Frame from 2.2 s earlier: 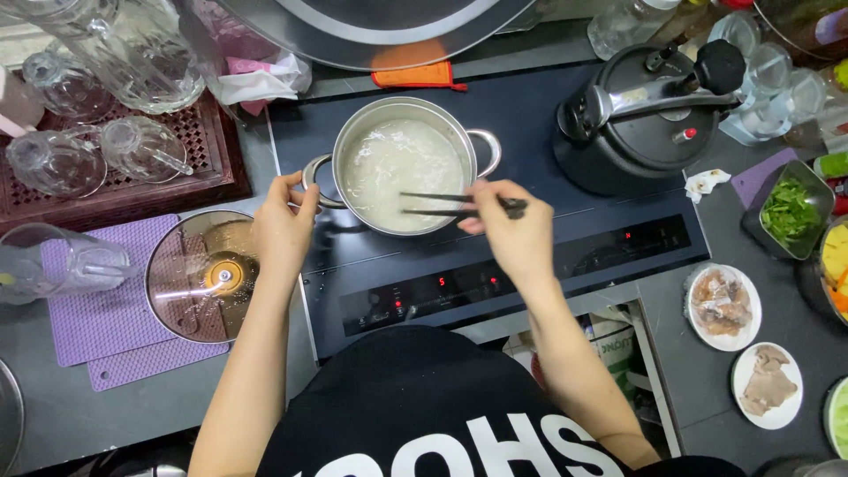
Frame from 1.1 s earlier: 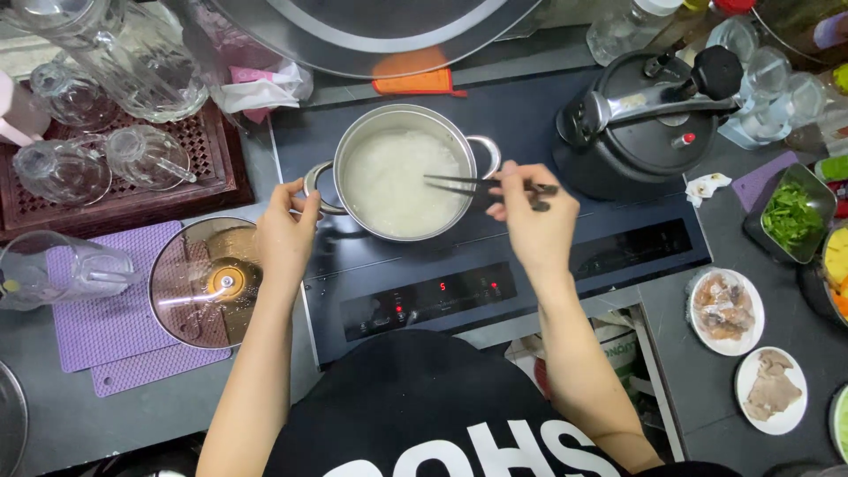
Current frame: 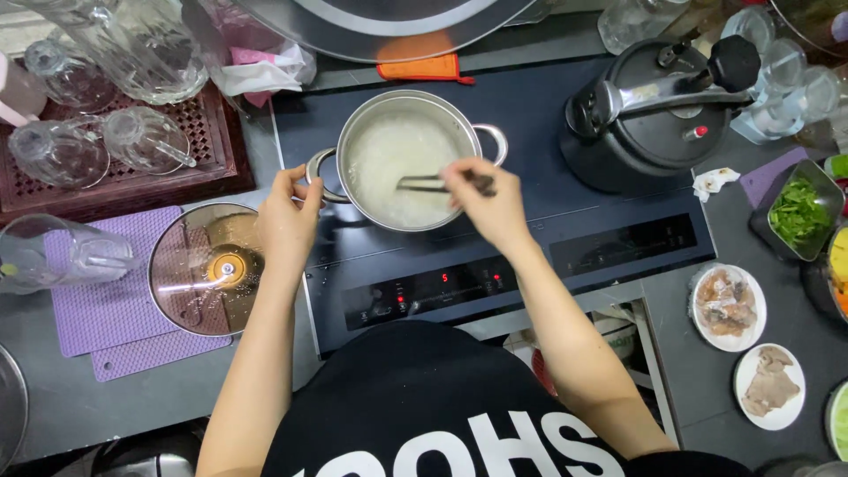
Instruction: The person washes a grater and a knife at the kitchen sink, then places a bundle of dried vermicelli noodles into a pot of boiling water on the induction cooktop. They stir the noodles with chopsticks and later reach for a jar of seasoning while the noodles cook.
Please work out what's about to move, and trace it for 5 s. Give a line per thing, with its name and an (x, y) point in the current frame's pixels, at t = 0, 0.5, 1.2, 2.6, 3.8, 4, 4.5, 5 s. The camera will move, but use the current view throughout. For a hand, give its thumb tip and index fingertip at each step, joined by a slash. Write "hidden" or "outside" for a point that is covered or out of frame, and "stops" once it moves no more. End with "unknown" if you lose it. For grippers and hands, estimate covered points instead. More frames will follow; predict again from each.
pair of black chopsticks: (447, 184) (452, 202) (502, 183) (484, 196) (512, 188) (522, 202) (525, 232) (470, 218)
left hand: (319, 182)/(303, 174) (319, 182)/(306, 173) (319, 178)/(306, 170) (318, 178)/(306, 170) (318, 180)/(305, 171) (308, 175)/(286, 156) (528, 217)/(545, 220) (487, 220)/(502, 214)
right hand: (454, 169)/(452, 173) (449, 199)/(449, 192) (538, 176)/(523, 172) (530, 189)/(508, 188) (527, 171)/(514, 175) (541, 191)/(530, 190) (537, 280)/(542, 263) (686, 45)/(705, 36)

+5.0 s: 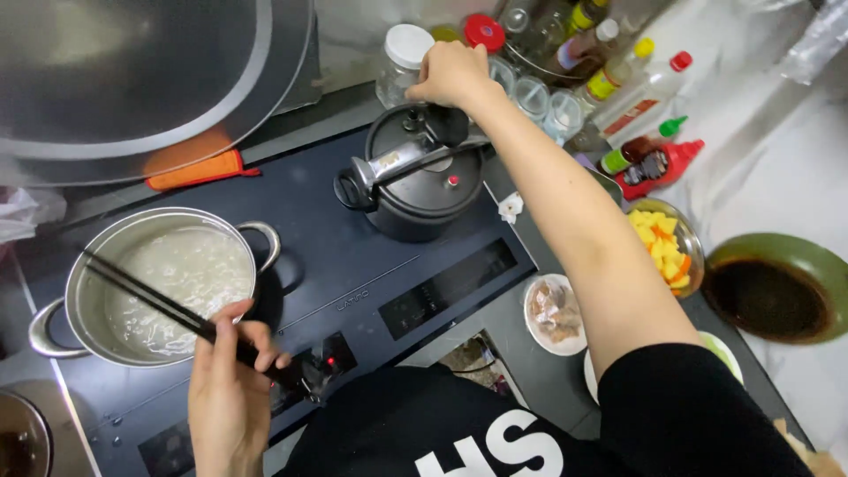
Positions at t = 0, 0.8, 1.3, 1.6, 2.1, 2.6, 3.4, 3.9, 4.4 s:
pair of black chopsticks: (199, 326) (178, 357) (196, 353) (210, 339) (214, 330) (223, 324) (230, 323) stops
left hand: (220, 322)/(247, 307) (208, 354)/(236, 334) (219, 349)/(249, 332) (235, 337)/(263, 322) (239, 325)/(267, 314) (249, 324)/(275, 312) (256, 321)/(281, 312) stops
right hand: (415, 100)/(429, 89) (417, 105)/(422, 91) (412, 110)/(418, 96) (410, 99)/(415, 75) (408, 109)/(416, 100) (415, 100)/(424, 74) (412, 106)/(423, 77) stops

